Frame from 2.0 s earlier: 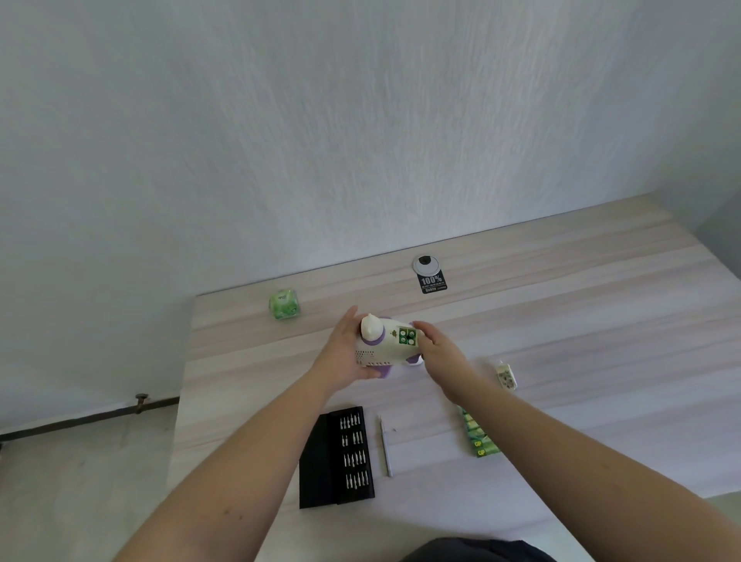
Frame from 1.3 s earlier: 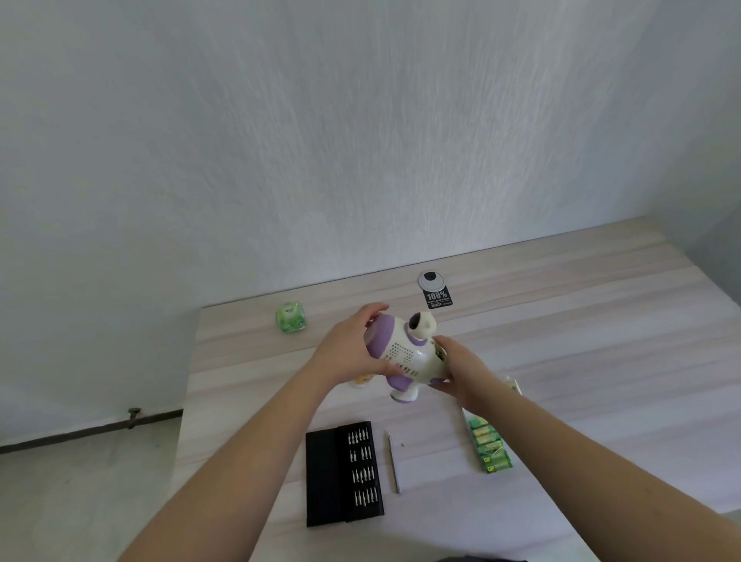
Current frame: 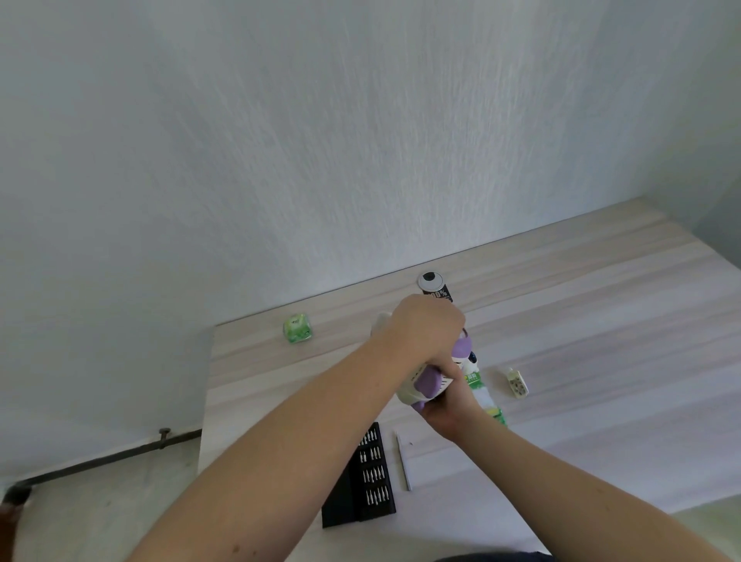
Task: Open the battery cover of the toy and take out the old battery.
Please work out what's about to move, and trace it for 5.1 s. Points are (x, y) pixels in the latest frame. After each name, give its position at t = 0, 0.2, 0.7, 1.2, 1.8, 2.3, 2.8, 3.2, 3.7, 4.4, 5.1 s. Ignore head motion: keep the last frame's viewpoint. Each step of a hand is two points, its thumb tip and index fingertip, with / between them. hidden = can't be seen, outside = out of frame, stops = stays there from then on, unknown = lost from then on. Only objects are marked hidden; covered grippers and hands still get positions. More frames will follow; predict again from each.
white and purple toy: (431, 371) (430, 369) (423, 359) (406, 346) (390, 337) (390, 345) (388, 331) (382, 322) (389, 338) stops
bunch of four green batteries: hidden hidden (443, 380) (451, 385) (445, 384) (446, 379) (438, 369) (422, 377) (424, 405) (439, 421) (439, 434)
left hand: (460, 369)/(440, 336) (457, 368)/(441, 331) (440, 359)/(433, 317) (413, 338)/(404, 298) (384, 348)/(368, 308) (375, 365)/(371, 327) (368, 342)/(367, 304) (363, 317)/(351, 324) (365, 341)/(371, 339) (384, 389)/(389, 403) (434, 436)/(432, 413)
right hand: (435, 358)/(414, 355) (438, 365)/(420, 359) (438, 359)/(427, 354) (455, 348)/(457, 365) (435, 334)/(420, 361) (426, 331)/(423, 356) (421, 325)/(417, 347) (406, 333)/(400, 353) (404, 361)/(399, 370) (436, 389)/(427, 400) (436, 409)/(429, 422)

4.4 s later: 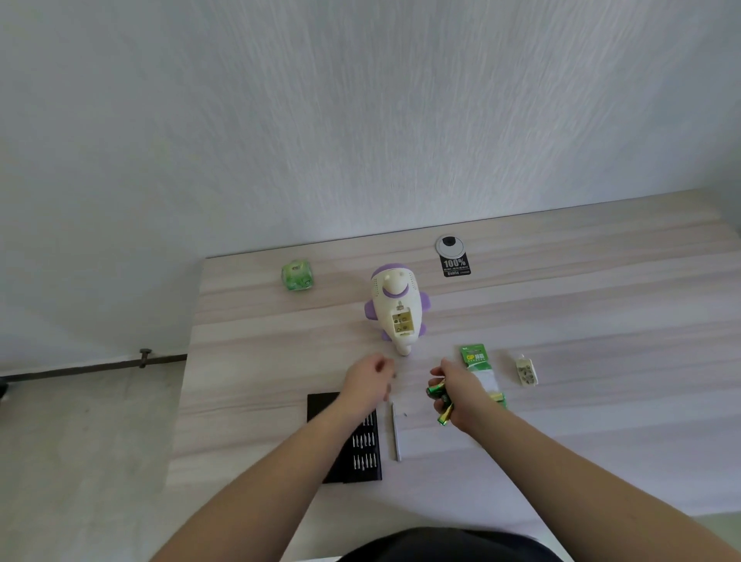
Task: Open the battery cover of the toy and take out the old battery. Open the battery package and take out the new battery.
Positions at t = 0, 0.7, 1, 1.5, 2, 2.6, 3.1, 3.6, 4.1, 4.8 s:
bunch of four green batteries: (441, 400) (439, 413) (432, 393) (431, 393) (426, 389) (440, 407) (428, 403) (435, 404) (434, 406) (426, 409)
left hand: (388, 358)/(391, 374) (435, 415)/(435, 389) (426, 404)/(427, 387) (431, 405)/(423, 390) (434, 410)/(422, 372) (432, 416)/(426, 380) (429, 418)/(423, 383) (435, 417)/(432, 384) (428, 418)/(423, 387) (417, 392)/(411, 386)
right hand: (443, 366)/(432, 376) (439, 387)/(430, 399) (437, 386)/(437, 388) (426, 381)/(436, 389) (447, 370)/(443, 381) (471, 404)/(453, 378) (435, 395)/(430, 375) (469, 408)/(461, 399) (456, 406)/(447, 397) (462, 401)/(454, 389)

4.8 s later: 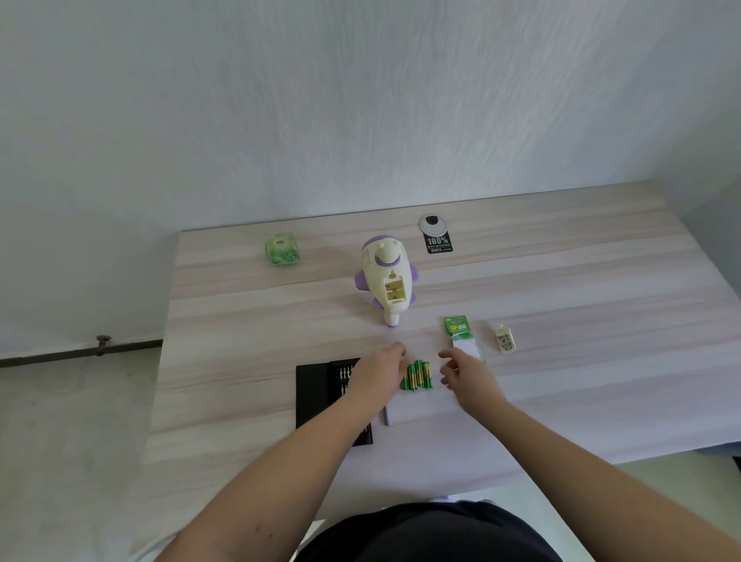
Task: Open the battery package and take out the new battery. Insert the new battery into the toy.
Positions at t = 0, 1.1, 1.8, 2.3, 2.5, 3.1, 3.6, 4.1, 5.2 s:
green AA battery: hidden hidden hidden hidden hidden hidden (510, 334) (475, 323) (362, 321)
green AA battery: hidden hidden hidden hidden hidden hidden (520, 331) (484, 321) (397, 331)
left hand: (407, 359)/(401, 353) (469, 383)/(456, 367) (477, 384)/(451, 363) (475, 384)/(449, 360) (475, 383)/(448, 358) (474, 383)/(448, 360) (475, 371)/(451, 351) (479, 323)/(479, 314) (347, 302)/(368, 332)
right hand: (449, 365)/(440, 356) (495, 363)/(484, 358) (481, 367)/(477, 359) (490, 361)/(477, 355) (482, 361)/(475, 354) (495, 359)/(481, 354) (520, 342)/(517, 346) (482, 336)/(471, 333) (398, 329)/(387, 318)

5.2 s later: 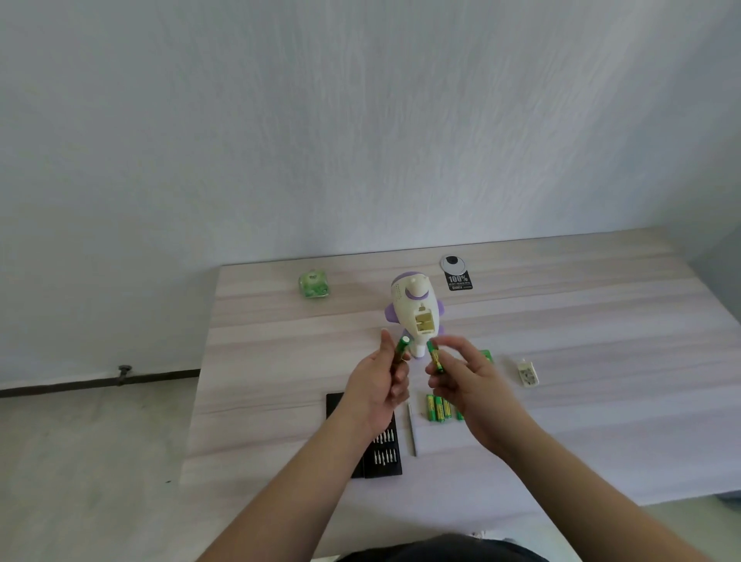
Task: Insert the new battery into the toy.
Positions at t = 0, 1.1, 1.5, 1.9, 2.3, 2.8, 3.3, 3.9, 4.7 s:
green AA battery: (402, 346) (415, 344) (418, 341) (430, 346) (428, 338) (431, 318) (412, 319) (397, 321) (407, 317)
green AA battery: (435, 356) (449, 347) (460, 338) (466, 334) (464, 333) (460, 316) (457, 316) (449, 314) (446, 316)
left hand: (388, 329)/(407, 357) (407, 348)/(417, 337) (408, 336)/(430, 345) (425, 342)/(441, 350) (427, 334)/(437, 335) (432, 323)/(432, 314) (417, 321)/(416, 317) (393, 315)/(389, 303) (410, 314)/(414, 314)
right hand: (437, 354)/(427, 343) (443, 353)/(435, 343) (460, 338)/(452, 329) (464, 333)/(457, 327) (462, 329)/(454, 325) (455, 321)/(451, 310) (452, 321)/(448, 308) (449, 316)/(443, 304) (445, 317)/(439, 306)

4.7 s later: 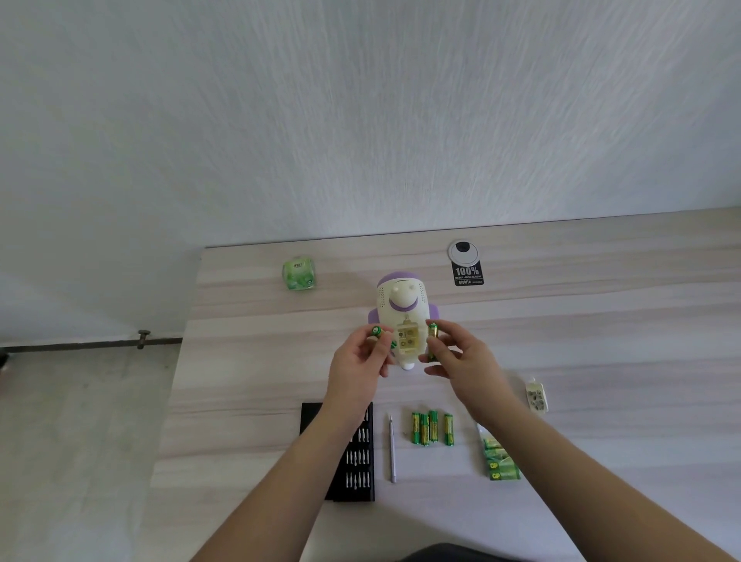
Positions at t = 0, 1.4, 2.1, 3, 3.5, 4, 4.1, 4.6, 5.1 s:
green AA battery: (383, 337) (390, 330) (402, 332) stops
green AA battery: (433, 337) (434, 330) (418, 328) (416, 334) stops
left hand: (387, 334)/(392, 333) (394, 334)/(389, 321) (405, 337)/(398, 325) (403, 341)/(401, 325) (404, 341)/(400, 326) (395, 353)/(399, 334) (393, 356)/(398, 334) (388, 376)/(395, 337) (386, 404)/(389, 386)
right hand: (431, 338)/(426, 322) (431, 335)/(438, 320) (420, 335)/(421, 321) (413, 340)/(413, 330) (416, 342)/(412, 329) (423, 352)/(417, 333) (425, 358)/(417, 334) (433, 379)/(426, 348) (458, 399)/(451, 381)

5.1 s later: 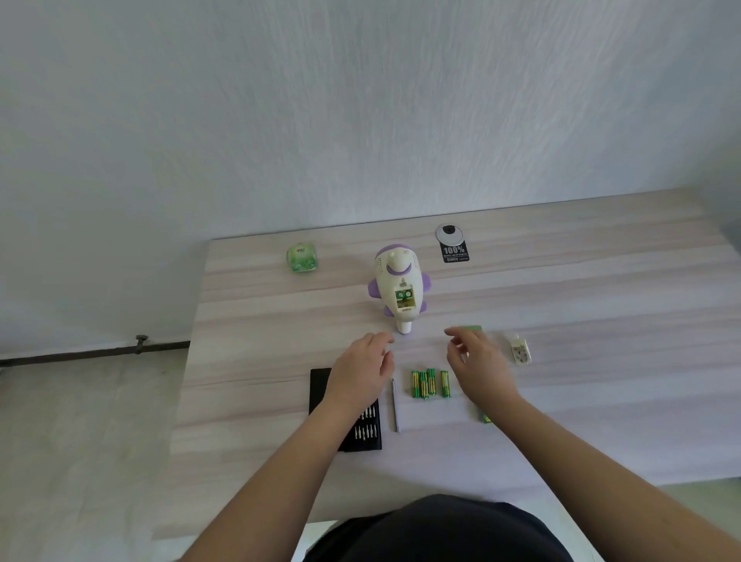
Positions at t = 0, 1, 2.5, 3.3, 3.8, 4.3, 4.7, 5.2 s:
green AA battery: hidden hidden (504, 376) (447, 339) (383, 339) (404, 327) (379, 306) (395, 301)
green AA battery: hidden hidden (511, 372) (459, 337) (398, 340) (418, 328) (444, 303) (429, 298)
left hand: (389, 353)/(391, 339) (485, 412)/(481, 402) (496, 407)/(474, 379) (471, 347)/(466, 329) (398, 344)/(395, 324) (425, 339)/(418, 315) (395, 308)/(389, 298) (401, 305)/(392, 283)
right hand: (452, 345)/(445, 332) (512, 387)/(501, 382) (516, 378)/(520, 381) (454, 351)/(442, 335) (388, 346)/(371, 315) (408, 342)/(411, 323) (433, 312)/(433, 303) (429, 301)/(430, 288)

